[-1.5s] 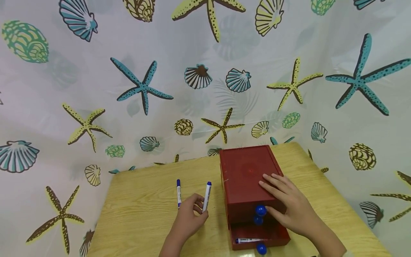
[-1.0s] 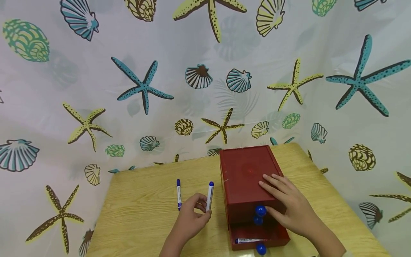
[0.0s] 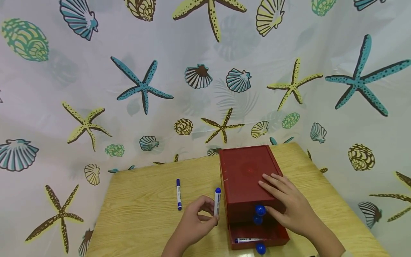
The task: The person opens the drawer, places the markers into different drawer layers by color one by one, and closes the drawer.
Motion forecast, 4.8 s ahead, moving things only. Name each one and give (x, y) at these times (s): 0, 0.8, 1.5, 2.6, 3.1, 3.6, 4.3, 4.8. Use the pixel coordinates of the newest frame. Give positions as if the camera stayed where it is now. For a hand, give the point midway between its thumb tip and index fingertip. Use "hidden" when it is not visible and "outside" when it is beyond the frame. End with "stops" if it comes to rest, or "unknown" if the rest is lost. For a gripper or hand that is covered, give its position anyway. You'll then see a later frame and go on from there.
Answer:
white marker with blue cap: (217, 205) (231, 213) (239, 220) (240, 226) (240, 227) (242, 228) (257, 234) (257, 234)
left hand: (219, 208) (233, 215) (241, 219) (241, 225) (241, 227) (241, 229) (233, 223) (217, 212)

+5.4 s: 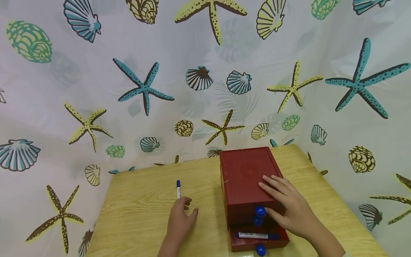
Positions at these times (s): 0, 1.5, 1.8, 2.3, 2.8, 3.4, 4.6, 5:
white marker with blue cap: (179, 194) (179, 194) (178, 193) (181, 193) (184, 195) (196, 197) (220, 231) (231, 236)
left hand: (197, 202) (179, 188) (178, 189) (183, 193) (186, 195) (198, 197) (218, 231) (228, 236)

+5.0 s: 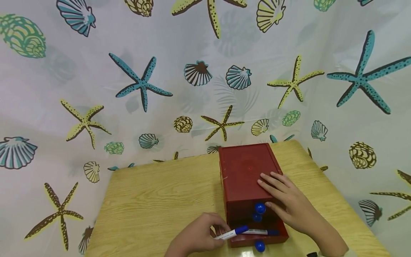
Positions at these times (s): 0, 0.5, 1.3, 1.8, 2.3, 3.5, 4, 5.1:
white marker with blue cap: (231, 233) (241, 235) (247, 230) (250, 231) (252, 232) (254, 236) stops
left hand: (227, 232) (239, 233) (245, 229) (249, 229) (250, 230) (258, 234) (262, 245) (264, 253)

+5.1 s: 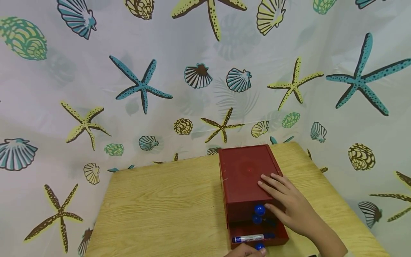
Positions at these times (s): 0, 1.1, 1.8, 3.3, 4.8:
white marker with blue cap: (254, 238) (254, 238) (254, 238) (251, 227) hidden
red drawer with blue knob: (259, 236) (259, 236) (259, 238) (256, 229) (254, 225)
left hand: (263, 255) (261, 247) (265, 247) (263, 233) (239, 226)

